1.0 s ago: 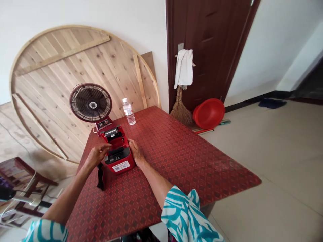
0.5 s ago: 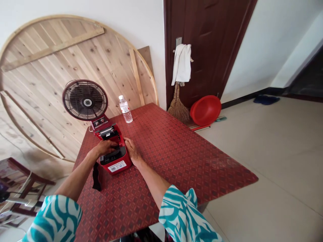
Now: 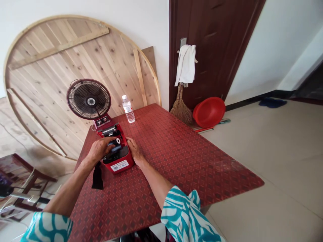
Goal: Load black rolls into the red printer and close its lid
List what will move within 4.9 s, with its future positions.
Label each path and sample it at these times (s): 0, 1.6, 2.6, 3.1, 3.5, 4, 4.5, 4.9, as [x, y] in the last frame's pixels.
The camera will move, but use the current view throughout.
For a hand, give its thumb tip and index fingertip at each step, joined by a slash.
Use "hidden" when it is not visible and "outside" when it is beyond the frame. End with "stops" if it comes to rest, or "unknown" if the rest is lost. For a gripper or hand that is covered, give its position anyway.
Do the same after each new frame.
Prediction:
black roll with white core: [115, 143] [101, 153] stops
black roll with white core: [97, 171] [91, 159] [115, 152] stops
left hand: [112, 146]/[115, 138] [92, 159]/[93, 152] [104, 147]/[105, 144] [112, 165]/[106, 154] [113, 166]/[102, 152] [113, 166]/[105, 153] [114, 167]/[106, 153] [99, 160]/[101, 153]

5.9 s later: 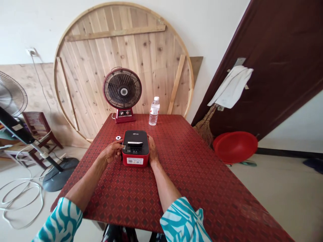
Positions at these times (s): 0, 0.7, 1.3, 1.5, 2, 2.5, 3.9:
black roll with white core: [134, 145] [134, 145] [134, 145] [134, 145] [134, 144] [132, 135] [112, 149]
left hand: [124, 147]/[125, 141] [124, 147]/[124, 142] [124, 146]/[124, 140] [129, 137]/[130, 136] [134, 146]/[136, 145] [131, 137]/[131, 131] unknown

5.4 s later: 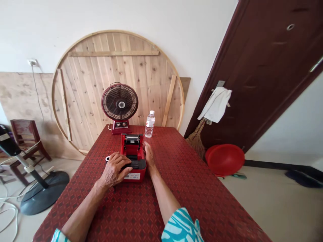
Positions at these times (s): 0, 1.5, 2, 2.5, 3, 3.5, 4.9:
left hand: [130, 167]/[132, 163] [106, 158]/[108, 152] [110, 158]/[107, 147] [121, 158]/[120, 152] [122, 160]/[121, 153] [122, 160]/[121, 155] [132, 155]/[136, 153]
right hand: [147, 144]/[143, 140] [148, 154]/[145, 150] [147, 154]/[143, 150] [146, 154]/[143, 151] [146, 154]/[142, 151] [146, 154]/[142, 151] [144, 152]/[140, 148]

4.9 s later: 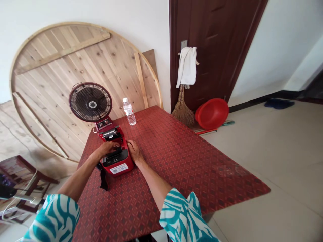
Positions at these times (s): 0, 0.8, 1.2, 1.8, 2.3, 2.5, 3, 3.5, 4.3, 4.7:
black roll with white core: [115, 151] [94, 147] [96, 151] [100, 156] stops
black roll with white core: [100, 166] [100, 166] [100, 166] [97, 165] [86, 159] [101, 149] [114, 153] [116, 155] stops
left hand: [117, 152]/[120, 148] [96, 148]/[94, 143] unknown
right hand: [129, 143]/[124, 141] [128, 144]/[124, 142] [128, 144]/[124, 142] [129, 144]/[124, 142] [129, 144]/[124, 143] [129, 145]/[124, 143] [128, 144]/[124, 143] [129, 144]/[124, 142] [122, 130]/[119, 131] [125, 131]/[122, 134]

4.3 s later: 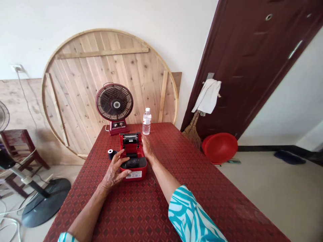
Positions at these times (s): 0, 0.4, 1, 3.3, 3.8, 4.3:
left hand: [130, 171]/[129, 159] [131, 172]/[123, 151] [132, 172]/[126, 156] [123, 161]/[123, 155] [121, 155]/[121, 153] [129, 157]/[136, 157]
right hand: [143, 135]/[137, 135] [145, 138]/[140, 139] [148, 151]/[142, 153] unknown

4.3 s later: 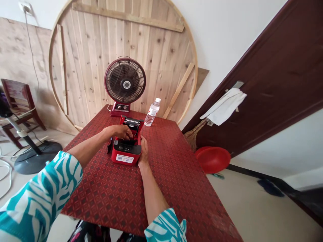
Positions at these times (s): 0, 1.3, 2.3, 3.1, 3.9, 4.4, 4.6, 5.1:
black roll with white core: [107, 134] [107, 134] [106, 135] [125, 127] [128, 139] [128, 141] stops
black roll with white core: [126, 140] hidden [100, 140] stops
right hand: [143, 141]/[140, 136] [142, 141]/[140, 136] [142, 140]/[140, 136] [141, 140]/[139, 136] [142, 140]/[139, 136] [142, 139]/[139, 136] [142, 140]/[139, 136] [148, 124]/[145, 120]

